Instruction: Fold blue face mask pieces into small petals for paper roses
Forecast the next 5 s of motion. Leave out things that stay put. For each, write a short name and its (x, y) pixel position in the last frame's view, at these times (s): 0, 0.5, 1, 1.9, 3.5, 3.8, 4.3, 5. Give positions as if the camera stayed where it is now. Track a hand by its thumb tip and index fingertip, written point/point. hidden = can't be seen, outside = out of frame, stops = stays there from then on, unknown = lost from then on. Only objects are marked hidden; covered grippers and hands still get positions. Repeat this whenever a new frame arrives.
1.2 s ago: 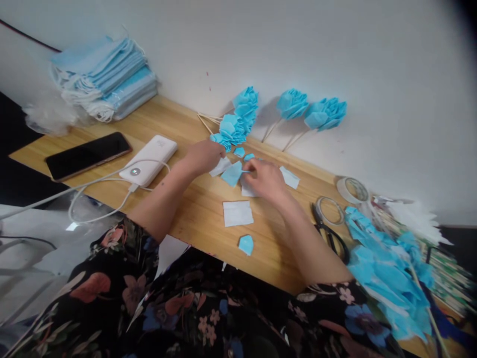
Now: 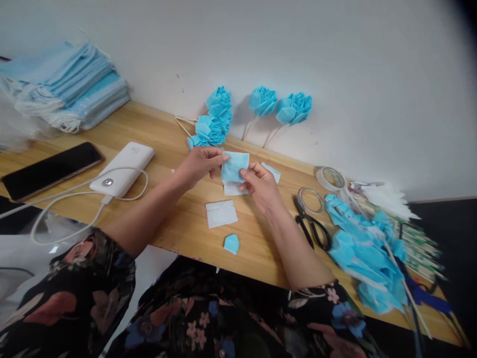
blue and white mask square: (258, 184) (258, 184) (258, 184) (258, 184) (258, 193) stops
blue and white mask square: (235, 167) (235, 166) (210, 175) (206, 187) (207, 189) hidden hidden hidden
left hand: (232, 158)/(224, 165) (232, 156)/(225, 163) (209, 127)/(215, 145) (206, 180)/(211, 183) (214, 181)/(209, 187) (231, 179)/(229, 185) (234, 186)/(231, 192) (240, 184)/(239, 187)
right hand: (239, 170)/(242, 171) (241, 169)/(244, 171) (223, 186)/(216, 184) (276, 175)/(270, 171) (268, 185)/(266, 186) (266, 186)/(263, 187) (275, 183)/(270, 178) (268, 185)/(266, 185)

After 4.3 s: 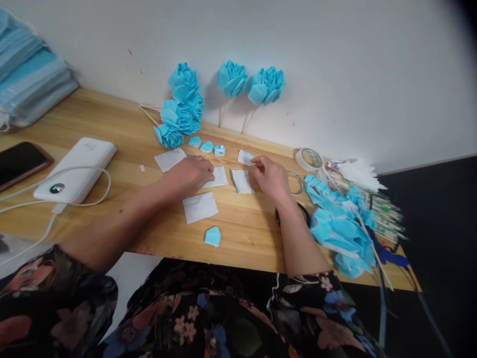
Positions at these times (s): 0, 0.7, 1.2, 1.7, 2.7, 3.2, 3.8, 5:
blue and white mask square: (241, 181) (240, 182) (243, 177) (243, 178) (242, 179) (233, 175) (221, 178) (241, 170)
small white mask rectangle: (247, 158) (248, 158) (248, 158) (248, 158) (239, 152) stops
left hand: (211, 177)/(211, 183) (216, 174)/(217, 177) (216, 175)/(216, 177) (213, 169)/(213, 173) (210, 167)/(210, 170) (218, 172)/(220, 166) (210, 159)/(215, 163) (212, 179)/(216, 175)
right hand: (255, 169)/(250, 164) (248, 172)/(246, 172) (254, 169)/(250, 170) (260, 157)/(256, 153) (248, 170)/(235, 164) (246, 166)/(245, 171) (237, 170)/(238, 175) (254, 166)/(252, 170)

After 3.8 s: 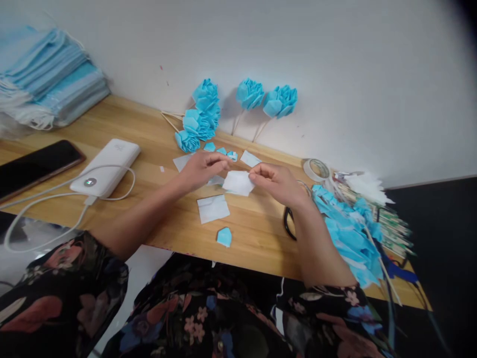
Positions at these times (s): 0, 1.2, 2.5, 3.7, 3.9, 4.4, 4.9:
blue and white mask square: (238, 182) (254, 176) (252, 173) (239, 188) stops
left hand: (227, 165)/(230, 168) (225, 183)/(228, 179) (226, 181)/(228, 182) (234, 174)/(231, 183) (234, 175)/(232, 183) (235, 175)/(232, 184) (235, 178)/(230, 187)
right hand: (251, 176)/(251, 181) (265, 173)/(262, 177) (257, 180)/(254, 181) (245, 184)/(247, 184) (243, 185)/(245, 186) (242, 185)/(244, 182) (246, 180)/(240, 175)

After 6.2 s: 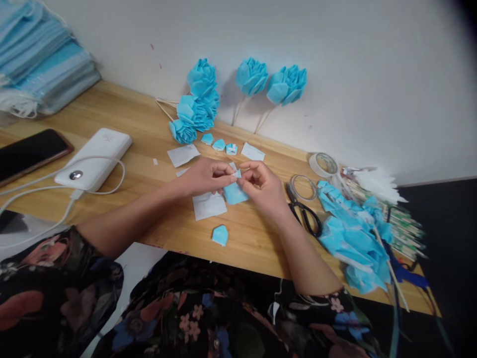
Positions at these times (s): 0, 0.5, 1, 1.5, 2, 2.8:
left hand: (237, 179)/(233, 185) (234, 178)/(231, 185) (234, 179)/(232, 186) (234, 175)/(231, 181) (230, 166)/(227, 173) (234, 172)/(230, 179)
right hand: (237, 181)/(238, 169) (240, 177)/(241, 178) (237, 182)/(237, 180) (242, 174)/(238, 167) (240, 179)/(240, 185) (240, 176)/(239, 183)

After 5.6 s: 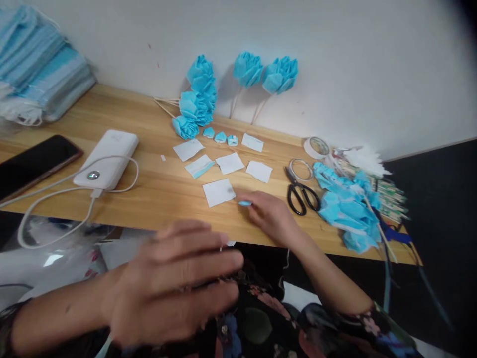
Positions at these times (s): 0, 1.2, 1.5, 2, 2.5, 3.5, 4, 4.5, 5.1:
folded blue petal: (245, 203) (239, 156) (238, 153) (239, 153) (237, 155) (243, 156) (249, 154) (243, 155) (243, 156)
left hand: (205, 305)/(245, 304) (237, 150)/(232, 153) (235, 149)/(229, 152) (242, 152)/(234, 158) (242, 152)/(234, 158) (240, 162)/(234, 163) (245, 159)/(240, 157) (242, 161)/(234, 165) (242, 163)/(232, 165)
right hand: (247, 205)/(235, 198) (242, 158)/(237, 150) (250, 151)/(241, 148) (247, 154)/(245, 148) (243, 158)/(238, 150) (253, 150)/(246, 152) (254, 149)/(252, 155) (251, 151)/(249, 157) (255, 148)/(249, 155)

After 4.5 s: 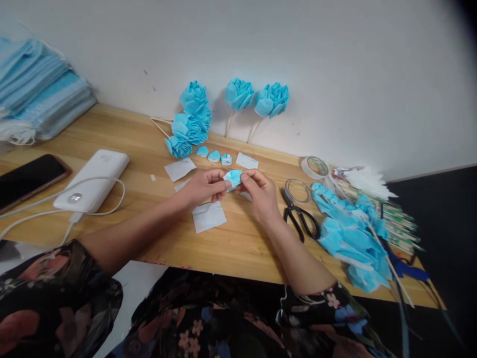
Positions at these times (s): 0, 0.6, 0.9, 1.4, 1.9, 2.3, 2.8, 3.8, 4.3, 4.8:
left hand: (233, 185)/(224, 188) (232, 187)/(223, 188) (232, 188)/(222, 189) (228, 170)/(227, 179) (228, 174)/(222, 177) (229, 169)/(225, 180) (226, 178)/(221, 183) (228, 183)/(220, 187) stops
right hand: (241, 175)/(240, 180) (246, 173)/(240, 179) (242, 174)/(239, 181) (242, 174)/(240, 180) (234, 183)/(237, 168) (238, 181)/(242, 162) (237, 181)/(234, 184) (236, 182)/(231, 186) (235, 182)/(231, 186) (236, 184)/(232, 190)

